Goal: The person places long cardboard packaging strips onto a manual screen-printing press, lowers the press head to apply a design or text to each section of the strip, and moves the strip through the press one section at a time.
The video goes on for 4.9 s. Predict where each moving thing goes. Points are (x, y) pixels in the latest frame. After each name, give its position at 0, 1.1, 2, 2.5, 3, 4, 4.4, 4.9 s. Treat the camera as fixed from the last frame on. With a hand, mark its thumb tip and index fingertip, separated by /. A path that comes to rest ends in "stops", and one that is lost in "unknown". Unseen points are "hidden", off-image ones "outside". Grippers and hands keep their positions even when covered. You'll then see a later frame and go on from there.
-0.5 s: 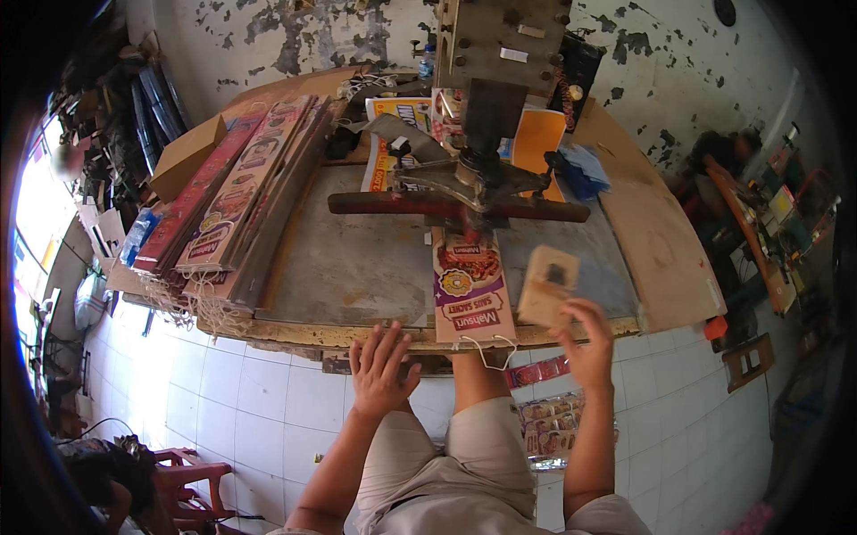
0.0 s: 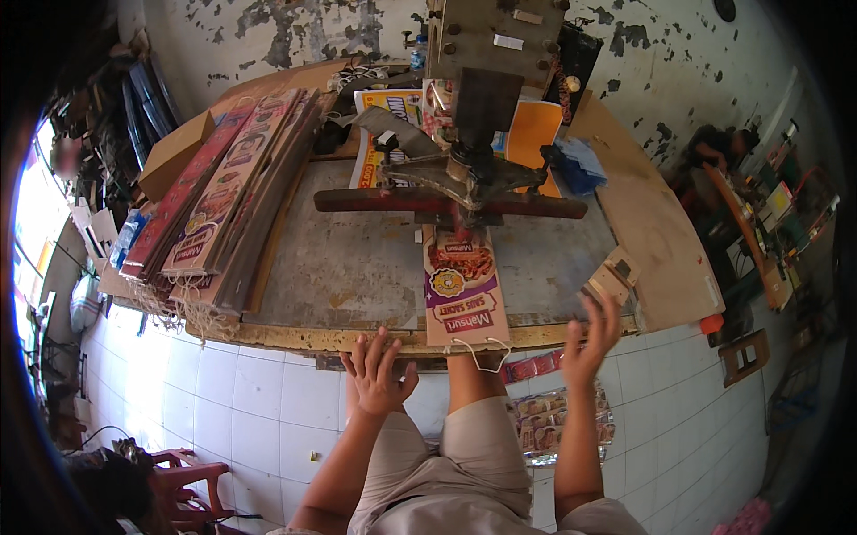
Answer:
printed cardboard strip with string loop: (458, 254) (458, 254) (458, 254) (458, 254) (458, 254) (458, 250) (460, 238) (494, 240)
left hand: (411, 362)/(395, 341) (407, 362)/(390, 342) (409, 362)/(395, 344) (408, 363)/(394, 345) (409, 363)/(392, 345) (412, 360)/(401, 337) (417, 356)/(407, 329) (417, 354)/(409, 325)
right hand: (578, 321)/(587, 302) (541, 351)/(547, 325) (541, 352)/(548, 325) unknown

